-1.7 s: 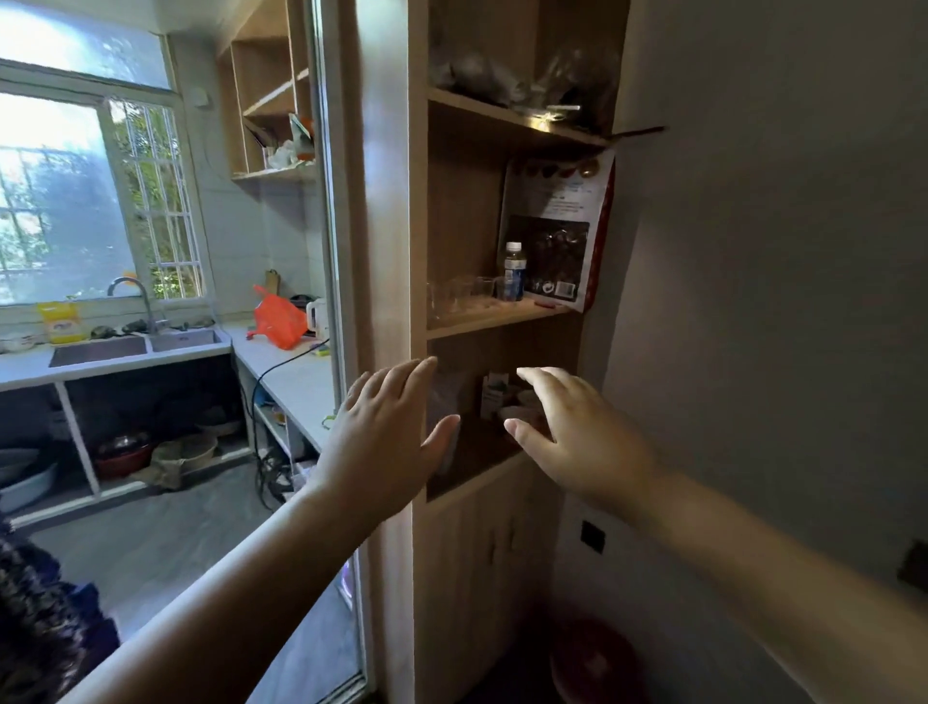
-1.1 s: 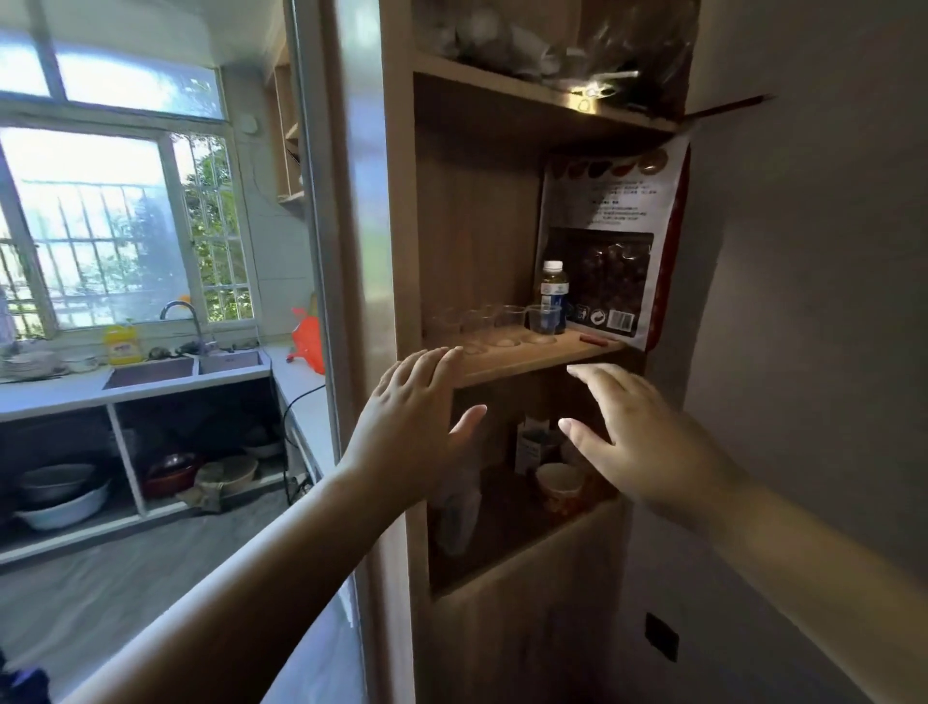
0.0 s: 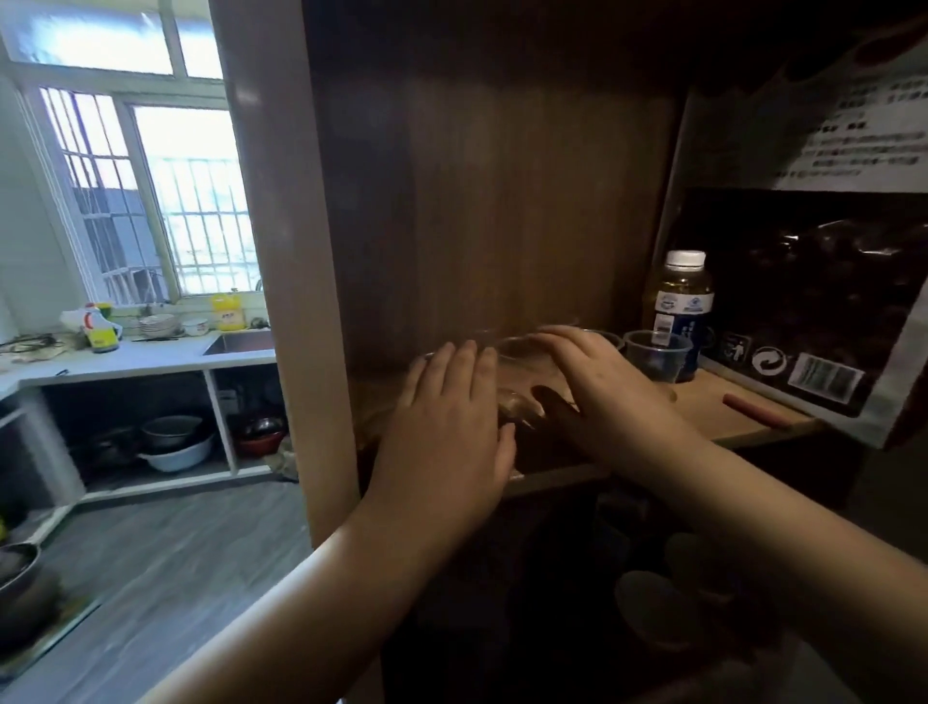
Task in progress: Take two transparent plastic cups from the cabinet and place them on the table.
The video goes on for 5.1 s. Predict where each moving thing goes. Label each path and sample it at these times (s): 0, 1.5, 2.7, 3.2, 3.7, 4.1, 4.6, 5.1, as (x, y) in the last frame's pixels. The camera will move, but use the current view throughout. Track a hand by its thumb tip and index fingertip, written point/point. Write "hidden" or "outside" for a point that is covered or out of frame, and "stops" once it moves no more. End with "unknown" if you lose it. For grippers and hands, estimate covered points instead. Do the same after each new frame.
transparent plastic cup: (528, 377) (577, 462) hidden hidden hidden hidden hidden hidden
left hand: (518, 415)/(493, 334) (531, 531)/(524, 514) unknown
right hand: (531, 394)/(524, 326) (624, 494)/(620, 477) unknown

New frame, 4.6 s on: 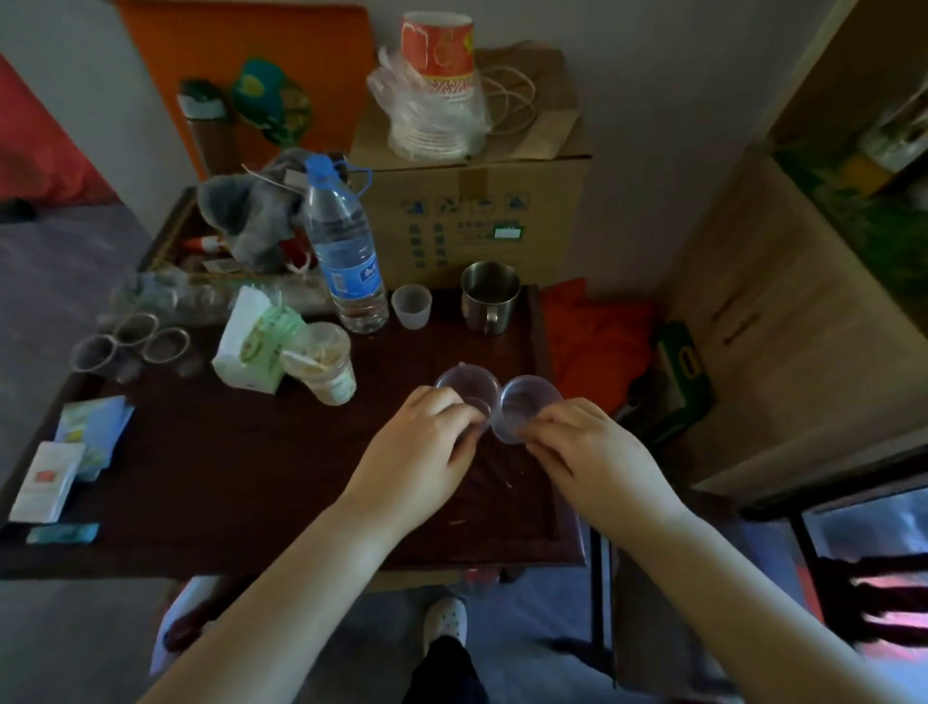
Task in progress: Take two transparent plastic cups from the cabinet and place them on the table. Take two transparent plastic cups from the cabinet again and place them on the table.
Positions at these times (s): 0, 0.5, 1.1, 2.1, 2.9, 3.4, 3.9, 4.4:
transparent plastic cup: (467, 395) (464, 354) (457, 353) hidden (462, 358) stops
transparent plastic cup: (525, 406) (507, 354) (504, 351) (508, 359) stops
left hand: (478, 430)/(484, 419) (466, 367)/(476, 359) (461, 359)/(470, 356) (510, 309)/(512, 286) unknown
right hand: (532, 441)/(516, 431) (508, 365)/(503, 370) (510, 360)/(501, 360) (539, 330)/(541, 309) unknown

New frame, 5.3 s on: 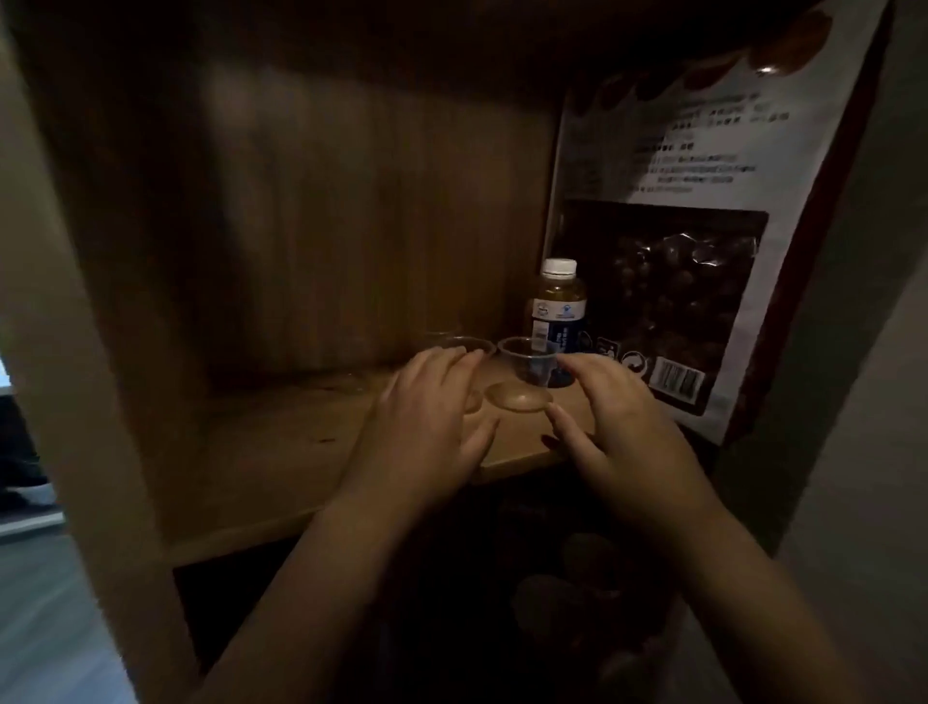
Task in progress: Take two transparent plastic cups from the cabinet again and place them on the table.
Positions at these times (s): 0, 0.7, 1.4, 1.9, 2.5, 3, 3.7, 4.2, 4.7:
transparent plastic cup: (464, 370) (460, 363) (428, 382) outside hidden hidden hidden hidden hidden
transparent plastic cup: (526, 372) (529, 367) (513, 387) (146, 551) hidden hidden hidden hidden hidden
left hand: (497, 408)/(483, 340) (488, 381)/(484, 350) (454, 398)/(450, 403) outside unknown
right hand: (542, 404)/(548, 347) (539, 390)/(527, 365) (518, 416)/(514, 402) (145, 613)/(159, 598) unknown

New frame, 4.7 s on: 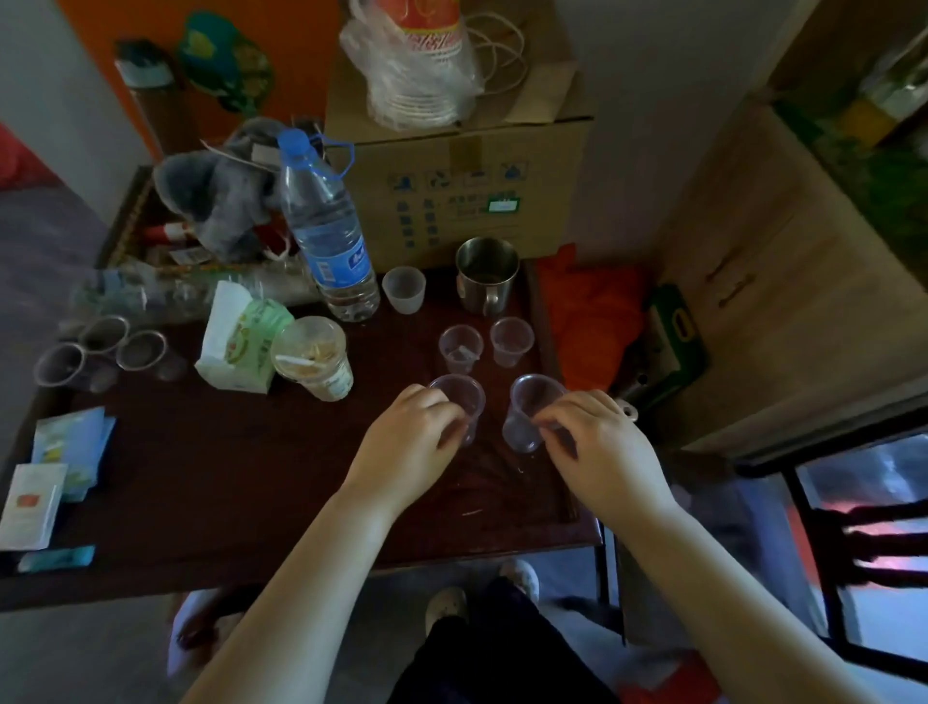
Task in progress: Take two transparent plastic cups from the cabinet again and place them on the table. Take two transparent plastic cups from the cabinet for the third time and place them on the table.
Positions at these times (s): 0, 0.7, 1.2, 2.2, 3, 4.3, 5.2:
transparent plastic cup: (457, 405) (476, 392) (472, 379) (472, 386) (472, 386) hidden hidden
transparent plastic cup: (532, 411) (522, 374) (524, 380) (522, 386) (522, 386) hidden hidden
left hand: (463, 427)/(465, 425) (474, 412)/(481, 408) (470, 404)/(481, 390) (488, 366)/(494, 332) unknown
right hand: (547, 430)/(539, 421) (537, 393)/(523, 387) (530, 401)/(520, 393) (544, 356)/(551, 326) unknown

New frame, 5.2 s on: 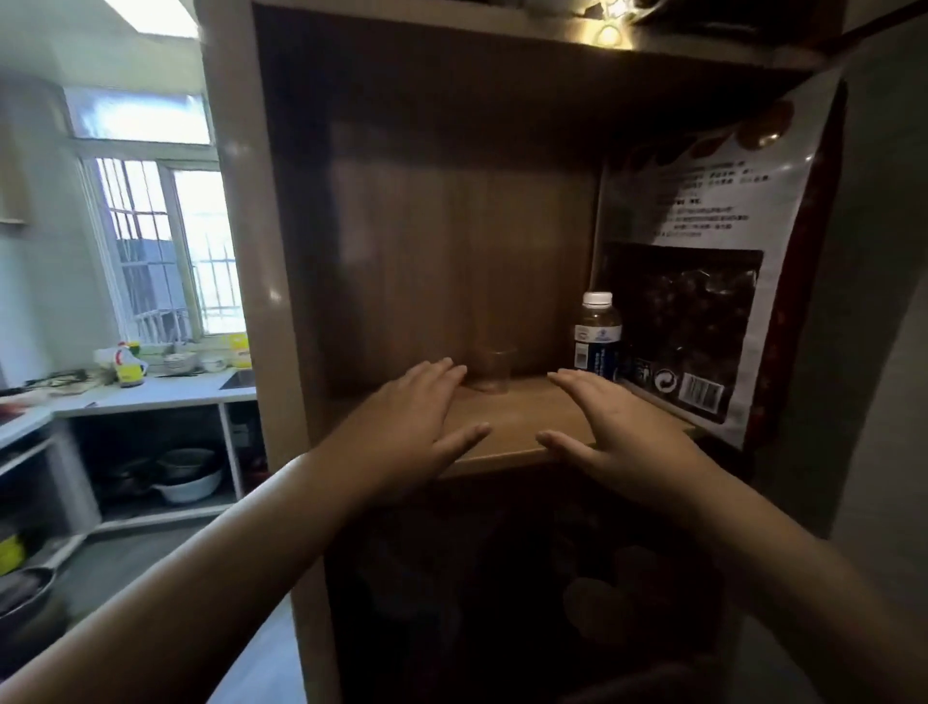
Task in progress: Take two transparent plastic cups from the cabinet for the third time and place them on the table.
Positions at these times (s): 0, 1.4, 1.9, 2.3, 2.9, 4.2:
transparent plastic cup: hidden (443, 364) (438, 381) (419, 408) outside hidden
transparent plastic cup: (494, 369) (498, 362) (499, 380) (475, 414) (44, 664) hidden
left hand: (490, 421)/(471, 353) (444, 373)/(446, 365) (448, 377)/(446, 382) (427, 410)/(423, 413) outside unknown
right hand: (533, 432)/(542, 362) (494, 369)/(497, 367) (498, 387)/(501, 384) (479, 431)/(480, 427) (38, 695)/(67, 682) unknown

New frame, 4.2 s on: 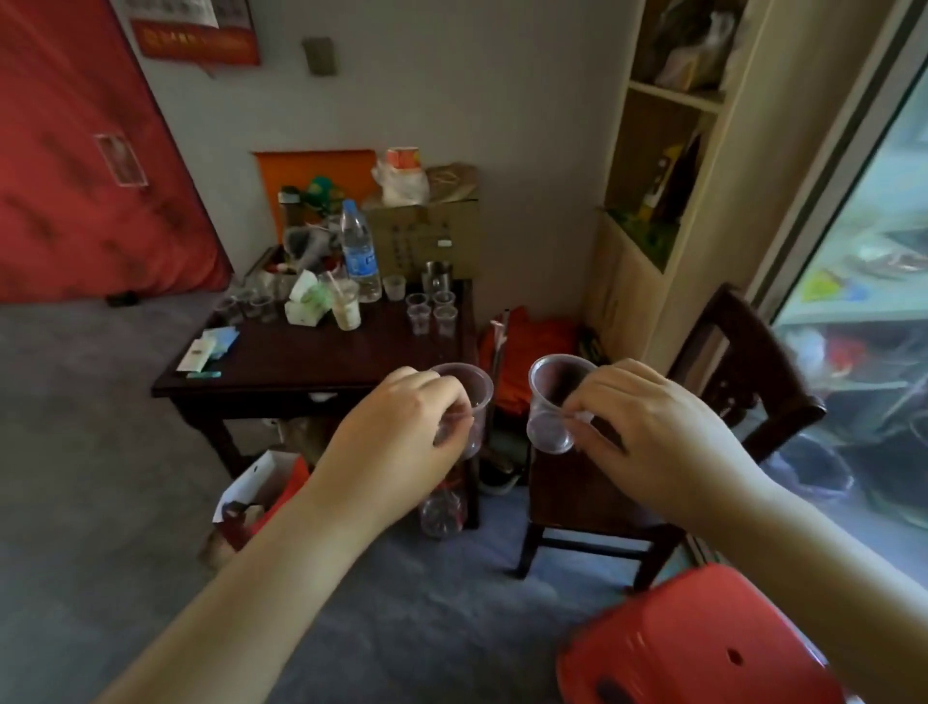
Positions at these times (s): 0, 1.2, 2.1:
transparent plastic cup: (460, 406) (383, 299) (404, 323)
transparent plastic cup: (558, 401) (408, 297) (427, 325)
left hand: (462, 416)/(457, 424) (388, 307)/(387, 305) (410, 328)/(408, 331)
right hand: (569, 424)/(564, 415) (412, 306)/(406, 304) (436, 334)/(428, 333)

